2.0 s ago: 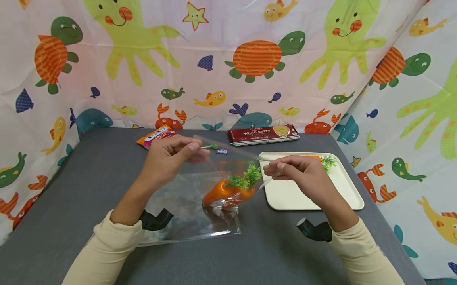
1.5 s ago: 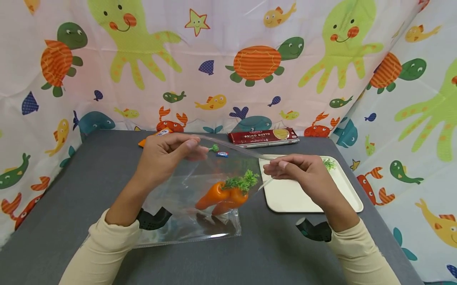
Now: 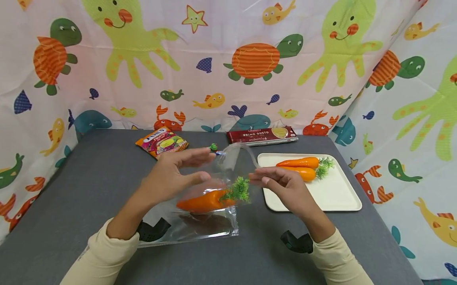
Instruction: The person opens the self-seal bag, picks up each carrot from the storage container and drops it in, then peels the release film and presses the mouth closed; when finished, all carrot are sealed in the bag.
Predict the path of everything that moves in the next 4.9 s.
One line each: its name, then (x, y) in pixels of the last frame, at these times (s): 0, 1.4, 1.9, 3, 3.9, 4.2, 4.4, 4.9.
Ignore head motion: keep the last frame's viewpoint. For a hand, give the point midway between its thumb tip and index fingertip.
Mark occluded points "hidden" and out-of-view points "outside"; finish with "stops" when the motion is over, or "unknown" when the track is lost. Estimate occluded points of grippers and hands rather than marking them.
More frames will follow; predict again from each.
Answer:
left hand: (213, 162) (219, 162) (219, 165) stops
right hand: (259, 175) (241, 159) (234, 150) (237, 152) (247, 145) (245, 153) (237, 157) (235, 153)

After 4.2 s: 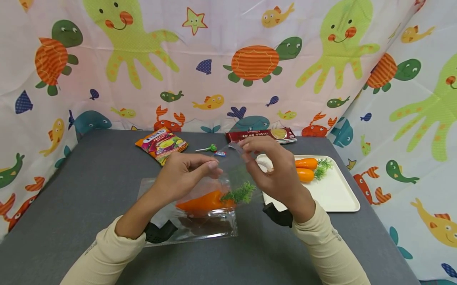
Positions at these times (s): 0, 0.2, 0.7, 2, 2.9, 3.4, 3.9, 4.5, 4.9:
right hand: (244, 153) (236, 156) (235, 153) (239, 149) stops

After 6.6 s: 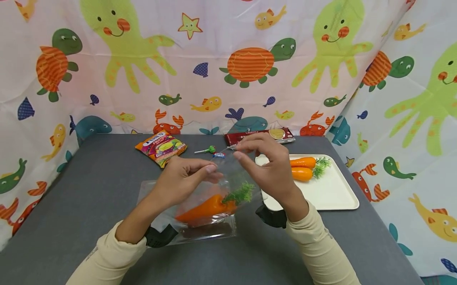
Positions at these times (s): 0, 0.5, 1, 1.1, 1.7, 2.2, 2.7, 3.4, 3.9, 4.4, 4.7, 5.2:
clear self-seal bag with two carrots: (211, 191) (212, 191) (213, 191) (214, 191) (211, 188) (211, 186) (209, 185) (207, 184) stops
thin translucent release film strip: hidden hidden hidden (234, 147) (247, 152) (253, 149) (258, 148) (269, 153) (273, 154) (281, 155) (285, 155) (291, 154)
left hand: (219, 170) (221, 170) (223, 170) (224, 170) (212, 169) (209, 167) (201, 165) (198, 164) (194, 163) (192, 163) (190, 161) (184, 159)
right hand: (237, 152) (236, 148) (239, 145) (241, 143) (263, 134) (271, 132) (279, 133) (295, 139) (299, 142) (310, 144) (319, 143) (331, 143)

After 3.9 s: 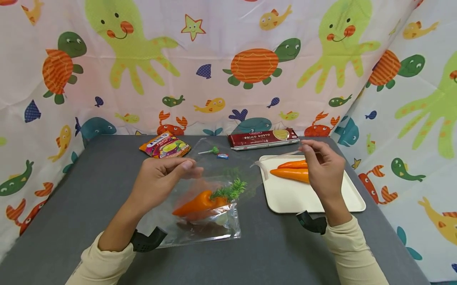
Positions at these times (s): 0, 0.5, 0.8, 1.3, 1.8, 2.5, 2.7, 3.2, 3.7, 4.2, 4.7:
clear self-seal bag with two carrots: (208, 186) (210, 186) (209, 185) (208, 184) (207, 183) (208, 183) (204, 183) stops
thin translucent release film strip: (277, 156) (290, 158) (293, 159) (299, 161) (296, 161) (299, 167) (305, 175) (297, 204) (300, 221) (305, 216) (305, 216)
left hand: (198, 166) (196, 165) (194, 163) (188, 161) (186, 161) (188, 161) (185, 160) (183, 159) (183, 158) stops
right hand: (304, 144) (315, 146) (325, 145) (337, 145) (342, 147) (340, 160) (343, 166) (322, 187) (326, 206) (339, 211) (316, 192)

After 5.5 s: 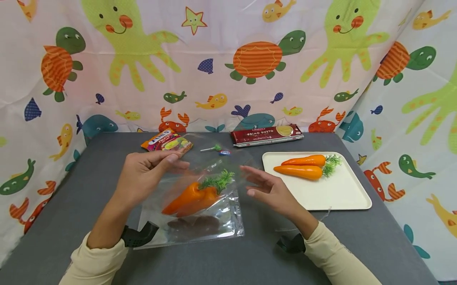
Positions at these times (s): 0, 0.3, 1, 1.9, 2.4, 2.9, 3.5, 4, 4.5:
clear self-seal bag with two carrots: (199, 181) (197, 183) (203, 183) (217, 186) (223, 189) (227, 190) (228, 189) (226, 191) (225, 194)
left hand: (183, 158) (182, 158) (184, 159) (187, 160) (194, 163) (199, 165) (198, 162) (196, 162) (192, 159)
right hand: (247, 179) (237, 177) (241, 173) (262, 162) (268, 159) (271, 160) (276, 158) (275, 160) (276, 165)

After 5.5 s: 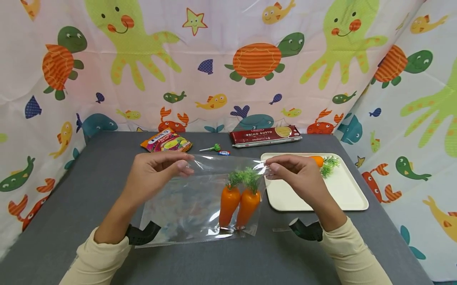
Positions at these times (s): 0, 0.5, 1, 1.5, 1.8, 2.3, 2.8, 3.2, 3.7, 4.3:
clear self-seal bag with two carrots: (222, 193) (223, 193) (222, 192) (220, 194) (220, 195) (219, 196) (219, 196) (218, 194) (207, 194) (177, 199)
left hand: (189, 162) (190, 162) (188, 158) (202, 160) (205, 169) (202, 170) (208, 188) (209, 181) (195, 168) (162, 169)
right hand: (271, 164) (270, 160) (261, 158) (254, 164) (248, 166) (244, 169) (246, 168) (245, 178) (235, 183) (203, 181)

